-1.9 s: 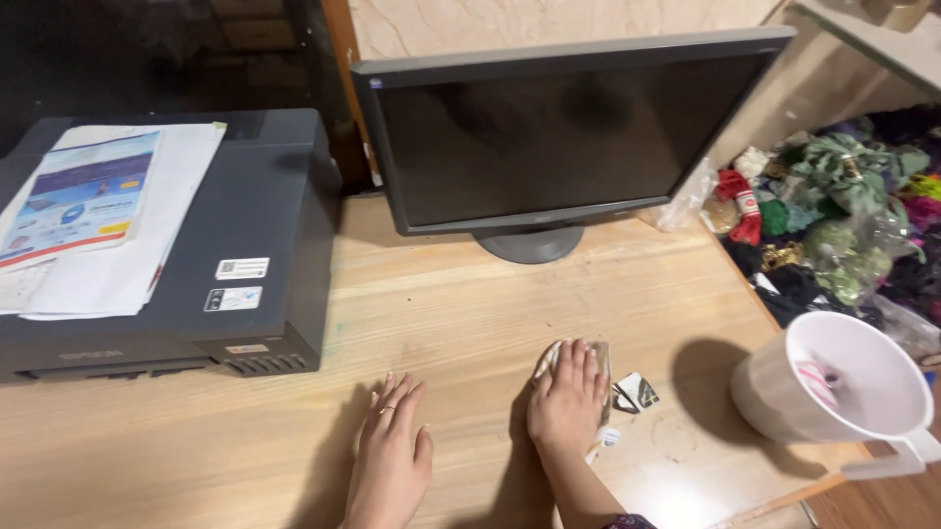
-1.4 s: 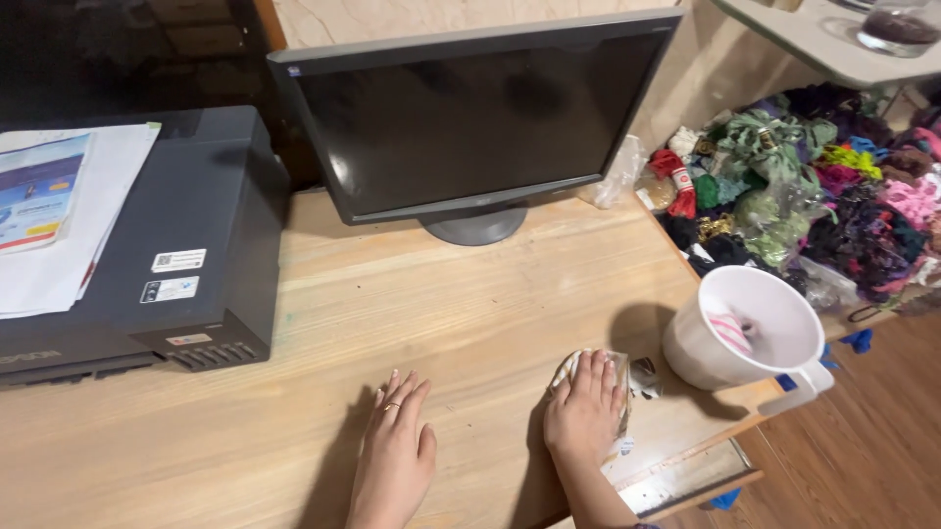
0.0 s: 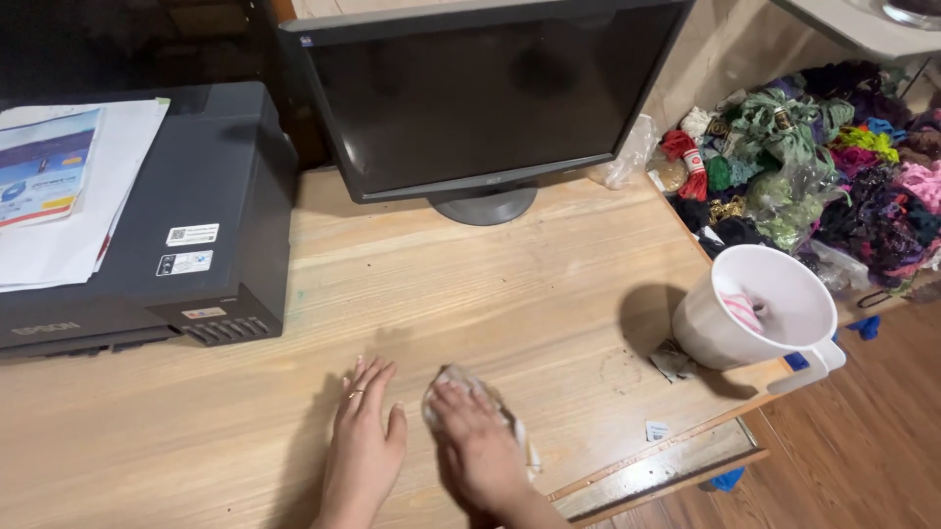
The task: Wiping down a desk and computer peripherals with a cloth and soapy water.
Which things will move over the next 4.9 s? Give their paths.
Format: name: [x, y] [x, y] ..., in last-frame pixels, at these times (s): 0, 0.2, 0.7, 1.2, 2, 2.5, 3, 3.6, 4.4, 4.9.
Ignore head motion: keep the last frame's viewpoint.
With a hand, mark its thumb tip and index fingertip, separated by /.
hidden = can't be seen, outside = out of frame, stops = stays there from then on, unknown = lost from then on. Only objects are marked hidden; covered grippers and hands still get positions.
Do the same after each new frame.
white cloth with yellow stripes: [470, 411] [512, 386] [578, 388] [542, 416] [664, 387] [657, 383] [650, 380] [742, 331] [645, 303] [614, 309]
white plastic jug: [757, 313] [757, 313] [757, 313] [757, 313] [757, 313] [761, 295] [740, 253] [596, 267] [505, 278] [477, 274]
pink-and-white striped cloth: [743, 310] [743, 310] [743, 310] [743, 310] [743, 310] [752, 300] [740, 260] [615, 275] [525, 282] [492, 274]
black-and-white wrapper scrap: [672, 361] [672, 361] [672, 361] [672, 361] [672, 361] [672, 361] [672, 361] [766, 301] hidden hidden
small white paper label: [656, 431] [656, 431] [656, 431] [656, 431] [656, 431] [656, 431] [656, 431] [760, 374] hidden hidden
left hand: [398, 404]/[392, 366] [383, 408]/[379, 365] [415, 391]/[415, 349] [484, 385]/[490, 348] [686, 316]/[658, 292] [730, 306]/[699, 266] [704, 264]/[676, 230] [567, 283]/[546, 259] [480, 298]/[463, 270] [448, 291]/[434, 261]
right hand: [449, 428]/[436, 395] [495, 391]/[479, 366] [553, 390]/[550, 357] [499, 443]/[496, 396] [601, 398]/[592, 373] unknown

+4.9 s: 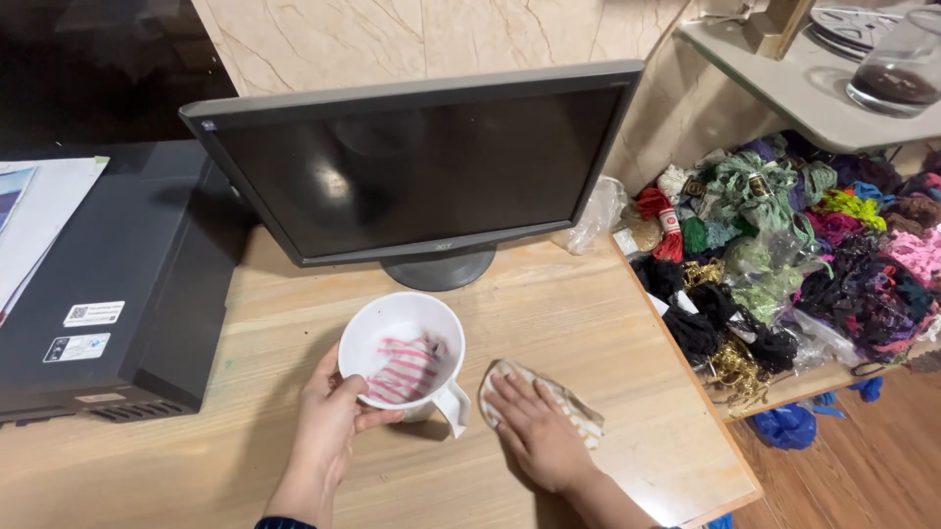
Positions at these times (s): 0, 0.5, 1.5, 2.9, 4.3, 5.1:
white cloth with yellow stripes: [541, 404] [498, 393] [504, 286] [571, 251] stops
white plastic jug: [403, 356] [388, 361] [376, 331] stops
pink-and-white striped cloth: [404, 367] [384, 374] [381, 357] stops
clear plastic bag: [595, 215] [595, 215] [595, 215] [624, 192] [841, 274] [809, 207]
left hand: [361, 381]/[355, 343] [342, 375]/[342, 343] [460, 307]/[426, 273] [549, 302]/[523, 265] [706, 366]/[694, 320] [692, 337]/[681, 286]
right hand: [498, 429]/[485, 396] [464, 424]/[447, 393] [464, 326]/[452, 297] [589, 247]/[591, 242] [855, 389]/[858, 364] [767, 314]/[776, 304]

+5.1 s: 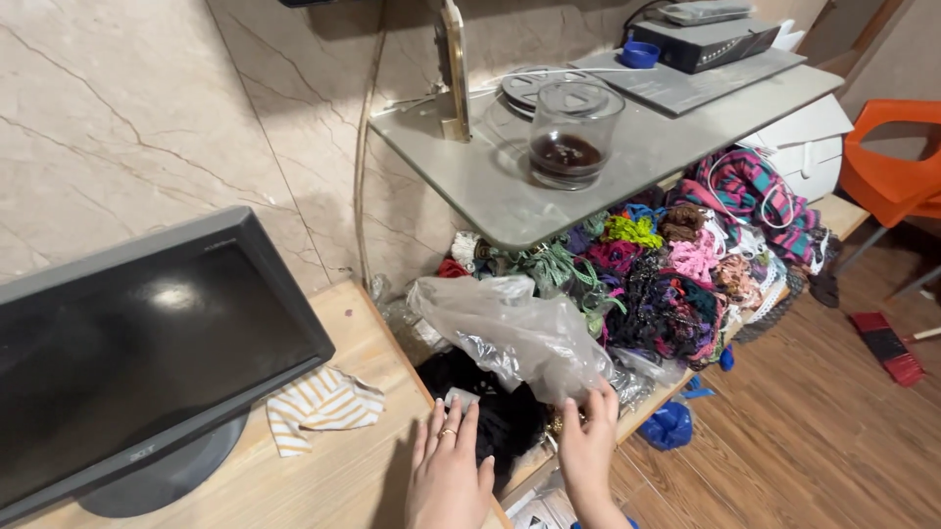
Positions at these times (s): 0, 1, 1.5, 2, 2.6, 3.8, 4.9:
white cloth with yellow stripes: [321, 407] [321, 407] [321, 407] [321, 407] [321, 407] [371, 341] [392, 351]
clear plastic bag: [515, 335] [712, 439] [667, 494] outside stops
left hand: [490, 463]/[470, 399] [597, 505]/[588, 438] [568, 513]/[562, 444] [516, 519]/[506, 452] [369, 506]/[343, 447] [338, 459]/[309, 408] [347, 501]/[321, 448]
right hand: [566, 400]/[574, 383] outside/[798, 514] outside/[763, 512] [647, 491]/[657, 461] [383, 449]/[366, 426] [311, 367]/[321, 354] [374, 362]/[384, 324]

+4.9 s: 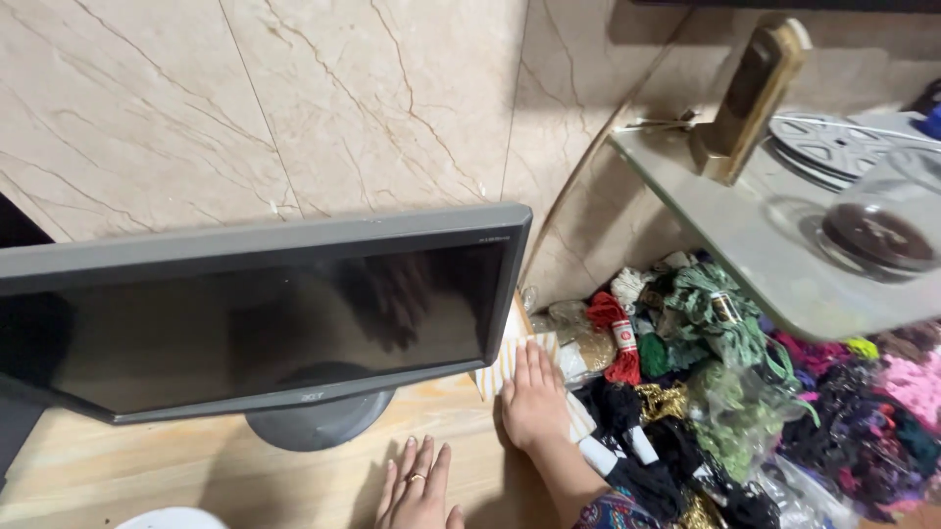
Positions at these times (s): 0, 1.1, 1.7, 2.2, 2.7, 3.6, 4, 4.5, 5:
white cloth with yellow stripes: [529, 375] outside outside outside outside outside outside outside outside
left hand: [455, 513]/[439, 448] outside outside outside outside outside outside outside outside
right hand: [509, 380]/[526, 344] outside/[584, 523] outside outside outside outside outside outside outside

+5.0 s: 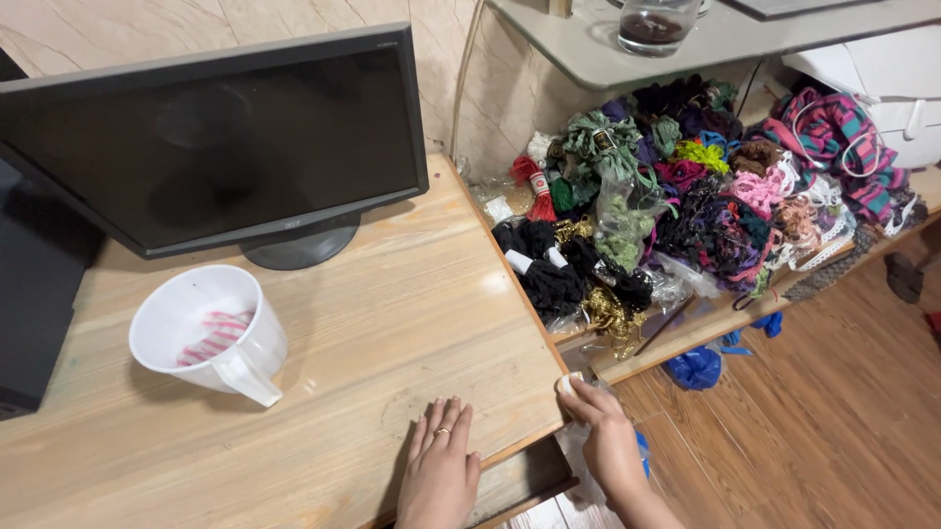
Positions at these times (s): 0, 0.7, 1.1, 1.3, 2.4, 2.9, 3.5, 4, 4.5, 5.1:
white cloth with yellow stripes: [573, 401] [576, 454] [574, 469] [574, 465] [499, 489] [532, 483] hidden hidden hidden hidden
pink-and-white striped cloth: [215, 336] [215, 336] [215, 336] [215, 336] [215, 336] [215, 336] [215, 336] [208, 338] [270, 347] [243, 356]
left hand: [475, 452]/[463, 406] [479, 468]/[469, 420] [488, 479]/[476, 429] [489, 478]/[478, 427] [391, 477]/[391, 426] [358, 482]/[355, 428] [247, 442]/[246, 401] [139, 351]/[118, 320] [155, 340]/[153, 309] [165, 342]/[157, 306]
right hand: [587, 425]/[563, 392] [584, 458]/[569, 443] [583, 470]/[564, 442] [583, 466]/[564, 435] [521, 466]/[522, 464] [563, 436]/[560, 456] [444, 373]/[465, 362] [217, 318]/[220, 312] [242, 367]/[256, 356] [258, 361]/[237, 357]

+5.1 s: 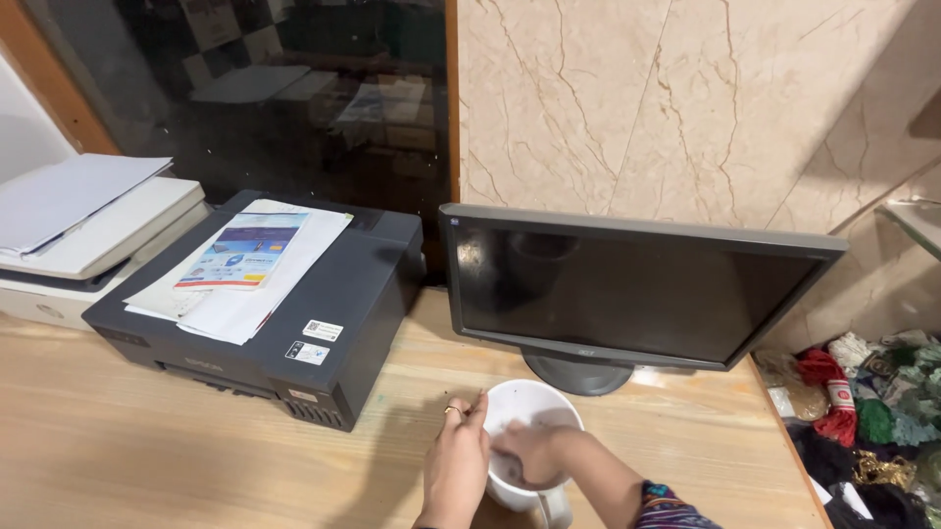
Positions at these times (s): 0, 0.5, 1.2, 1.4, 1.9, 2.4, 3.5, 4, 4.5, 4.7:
white plastic jug: [529, 438] [529, 438] [529, 438] [529, 438] [529, 438] [530, 455] [329, 487] [274, 489] [279, 485] [287, 486]
pink-and-white striped cloth: [510, 458] [513, 454] [520, 470] [520, 472] [519, 464] [521, 477] [327, 475] [280, 472] [290, 466] [303, 453]
left hand: [482, 434]/[481, 396] [485, 433]/[483, 396] [484, 436]/[483, 399] [487, 436]/[484, 400] [485, 438]/[484, 399] [483, 457]/[485, 413] [278, 493]/[289, 453] [226, 495]/[242, 453] [233, 484]/[252, 446] [246, 473]/[241, 440]
right hand: [531, 477]/[504, 457] [512, 454]/[507, 445] [527, 483]/[533, 477] [505, 480]/[516, 480] [513, 483]/[499, 450] [496, 460]/[505, 461] [291, 471]/[322, 485] [243, 453]/[266, 477] [249, 463]/[254, 462] [294, 448]/[284, 422]

